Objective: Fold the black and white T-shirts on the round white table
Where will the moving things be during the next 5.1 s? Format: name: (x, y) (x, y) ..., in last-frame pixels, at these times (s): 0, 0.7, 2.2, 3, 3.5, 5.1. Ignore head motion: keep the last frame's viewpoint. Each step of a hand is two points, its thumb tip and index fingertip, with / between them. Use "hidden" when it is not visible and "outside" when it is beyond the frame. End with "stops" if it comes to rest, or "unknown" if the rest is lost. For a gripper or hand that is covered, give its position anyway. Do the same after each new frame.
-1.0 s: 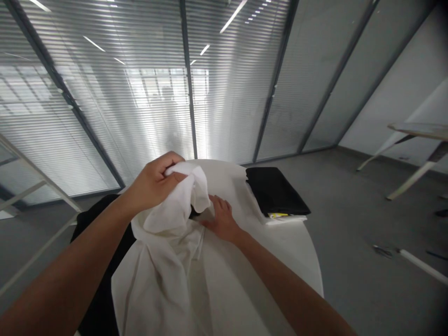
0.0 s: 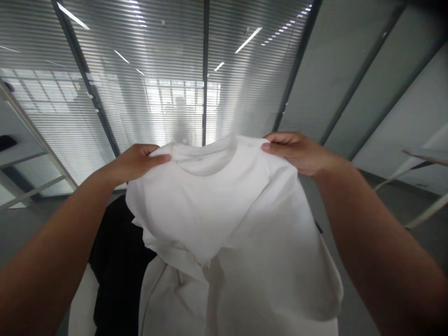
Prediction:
white T-shirt: (224, 238) (194, 240) (195, 257) (204, 259) (213, 278) (198, 257)
left hand: (170, 159)/(166, 162) (172, 235)/(171, 232) (130, 230)/(130, 226) (154, 301)/(172, 300) (145, 276)/(150, 277) (174, 193)/(170, 194)

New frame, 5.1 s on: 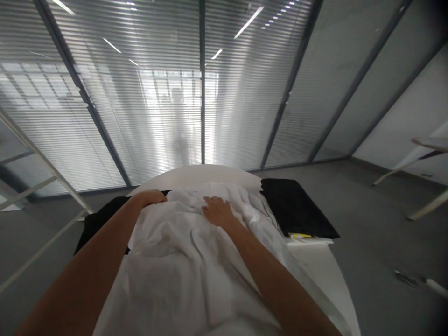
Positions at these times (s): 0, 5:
left hand: (170, 194)/(166, 196) (118, 208)/(112, 206)
right hand: (207, 207)/(208, 200) (222, 200)/(222, 192)

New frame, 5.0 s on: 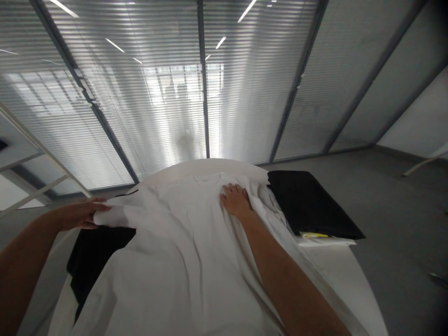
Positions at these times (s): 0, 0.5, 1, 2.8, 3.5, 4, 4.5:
white T-shirt: (193, 261) (192, 264) (194, 265) (201, 260) (197, 265) (197, 263) (200, 255)
left hand: (113, 205)/(110, 203) (95, 230)/(96, 222) (140, 190)/(141, 171) unknown
right hand: (223, 195)/(224, 186) (223, 194)/(224, 187) (223, 195)/(224, 186) (180, 218)/(173, 212) (182, 206)/(178, 205) (177, 224)/(175, 226) (187, 206)/(186, 191)

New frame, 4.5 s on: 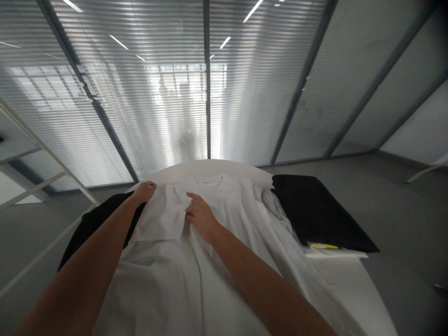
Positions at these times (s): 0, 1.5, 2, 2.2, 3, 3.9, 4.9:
white T-shirt: (199, 263) (201, 261) (204, 260) (205, 260) (206, 261) (209, 261) (216, 262)
left hand: (157, 186)/(156, 185) (169, 199)/(169, 189) stops
right hand: (187, 210)/(186, 194) (188, 210)/(189, 196) (197, 208)/(199, 204) (250, 190)/(253, 188) (259, 190)/(260, 189) (279, 176)/(275, 173) (302, 166)/(309, 151)

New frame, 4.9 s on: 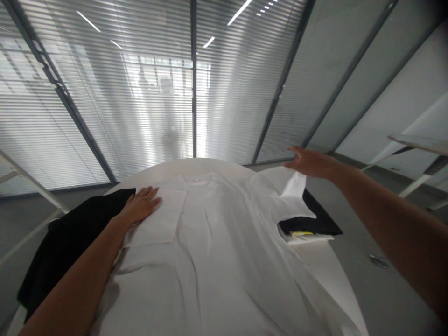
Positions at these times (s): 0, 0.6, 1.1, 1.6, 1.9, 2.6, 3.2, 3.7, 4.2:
right hand: (285, 165)/(290, 151) (297, 171)/(297, 170) (285, 190)/(295, 195) (294, 180)/(294, 179) (254, 175)/(251, 174) (226, 213)/(226, 211) (229, 203)/(230, 191) (240, 191)/(245, 186) (245, 189)/(247, 188)

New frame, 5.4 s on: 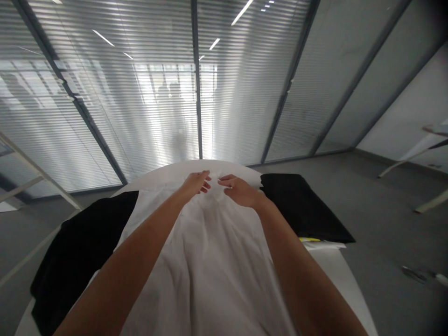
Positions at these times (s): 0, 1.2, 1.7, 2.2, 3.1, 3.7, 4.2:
white T-shirt: (206, 259) (206, 284) (157, 286) (163, 280) (174, 281) (179, 278) (187, 272)
left hand: (210, 173)/(211, 182) (200, 176)/(201, 180) (150, 173)/(152, 177) (139, 186)/(140, 190) (139, 209)/(137, 206) (145, 207)/(149, 198) (164, 189)/(165, 183)
right hand: (226, 190)/(214, 185) (237, 239)/(233, 233) (140, 252)/(144, 250) unknown

